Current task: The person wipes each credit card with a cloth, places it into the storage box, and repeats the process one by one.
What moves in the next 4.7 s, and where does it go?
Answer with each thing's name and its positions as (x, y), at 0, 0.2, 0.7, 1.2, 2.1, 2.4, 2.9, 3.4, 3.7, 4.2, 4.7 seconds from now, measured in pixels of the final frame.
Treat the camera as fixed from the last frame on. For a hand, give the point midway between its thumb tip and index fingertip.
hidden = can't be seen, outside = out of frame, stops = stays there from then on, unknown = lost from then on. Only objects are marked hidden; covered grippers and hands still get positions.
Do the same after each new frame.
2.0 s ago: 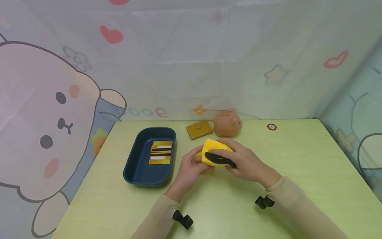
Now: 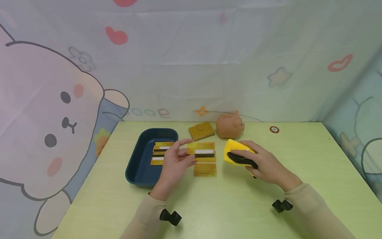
gold credit card: (202, 151) (191, 145) (166, 137) (154, 144) (161, 157) stops
left hand: (192, 146) (183, 141) (160, 135) (149, 139) (157, 151) (156, 151) (157, 150) (159, 146) (169, 144) (196, 162) (204, 168)

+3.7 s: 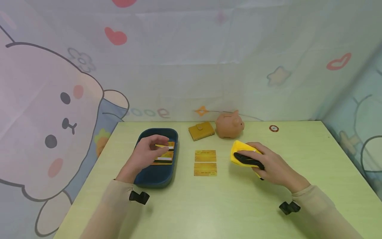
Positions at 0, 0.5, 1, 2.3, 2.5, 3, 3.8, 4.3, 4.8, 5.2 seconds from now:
yellow cloth pad with black handle: (245, 155) (245, 154) (244, 151) (236, 152) (235, 152) (235, 152) (234, 154) (233, 154) (231, 154) (227, 156)
gold credit card: (205, 169) (205, 169) (205, 169) (206, 169) (206, 169) (208, 170) (209, 168) (212, 169) (214, 170) (218, 166)
left hand: (169, 144) (196, 161) (205, 168) (201, 166) (201, 167) (202, 167) (205, 165) (206, 164) (207, 163) (210, 160)
right hand: (241, 157) (241, 156) (240, 153) (231, 154) (230, 154) (230, 155) (229, 156) (228, 156) (228, 156) (223, 157)

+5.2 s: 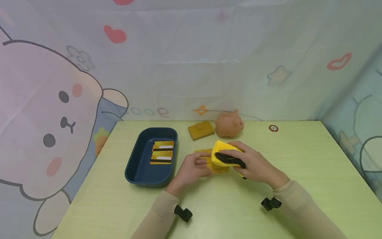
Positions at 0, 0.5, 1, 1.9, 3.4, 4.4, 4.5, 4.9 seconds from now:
yellow cloth pad with black handle: (226, 155) (222, 157) (222, 157) (229, 158) (239, 152) (241, 149) (239, 148) (228, 150)
gold credit card: (217, 165) (218, 166) (216, 163) (212, 158) (212, 155) stops
left hand: (209, 160) (213, 157) (210, 155) (204, 152) (202, 152) (206, 155) (206, 155) (206, 152)
right hand: (223, 156) (217, 159) (218, 161) (225, 160) (235, 154) (237, 151) (235, 151) (225, 153)

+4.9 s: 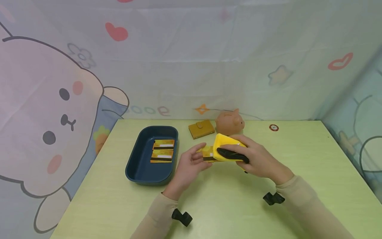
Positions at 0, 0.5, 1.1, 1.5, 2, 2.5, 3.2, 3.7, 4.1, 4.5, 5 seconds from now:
yellow cloth pad with black handle: (229, 149) (220, 153) (220, 153) (225, 152) (229, 155) (231, 154) (236, 149) (243, 150) (249, 151) (252, 152) (252, 152)
gold credit card: (213, 154) (213, 155) (212, 156) (211, 155) (210, 155) (209, 155) (204, 156) (185, 147) (159, 143) (153, 156) (153, 165)
left hand: (206, 150) (209, 150) (207, 148) (203, 148) (202, 149) (202, 150) (196, 151) (179, 143) (155, 139) (151, 149) (152, 158)
right hand: (225, 151) (217, 155) (218, 156) (223, 155) (227, 157) (227, 155) (232, 152) (239, 154) (245, 154) stops

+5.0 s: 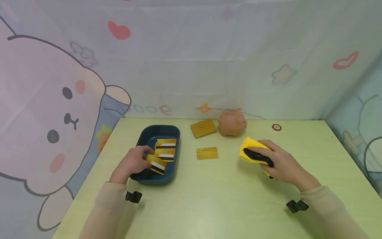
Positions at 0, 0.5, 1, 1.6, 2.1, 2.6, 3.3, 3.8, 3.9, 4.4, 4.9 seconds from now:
gold credit card: (155, 164) (160, 166) (162, 167) stops
left hand: (154, 157) (156, 160) (158, 160) (158, 162) (162, 152) (192, 151) (206, 155) (200, 149) (200, 149) (201, 149) (203, 153)

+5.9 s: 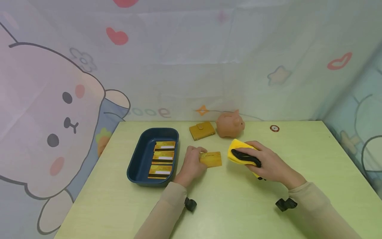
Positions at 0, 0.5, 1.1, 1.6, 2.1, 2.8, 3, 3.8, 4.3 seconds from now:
yellow cloth pad with black handle: (242, 153) (236, 153) (230, 151) (220, 153) (221, 154) (229, 156) (231, 157) (241, 151) (245, 149)
left hand: (203, 156) (203, 154) (206, 154) (211, 152) (212, 152) (209, 153) (208, 152) (205, 150) (204, 153)
right hand: (237, 155) (231, 155) (225, 153) (217, 155) (218, 157) (225, 160) (227, 160) (237, 153) (240, 151)

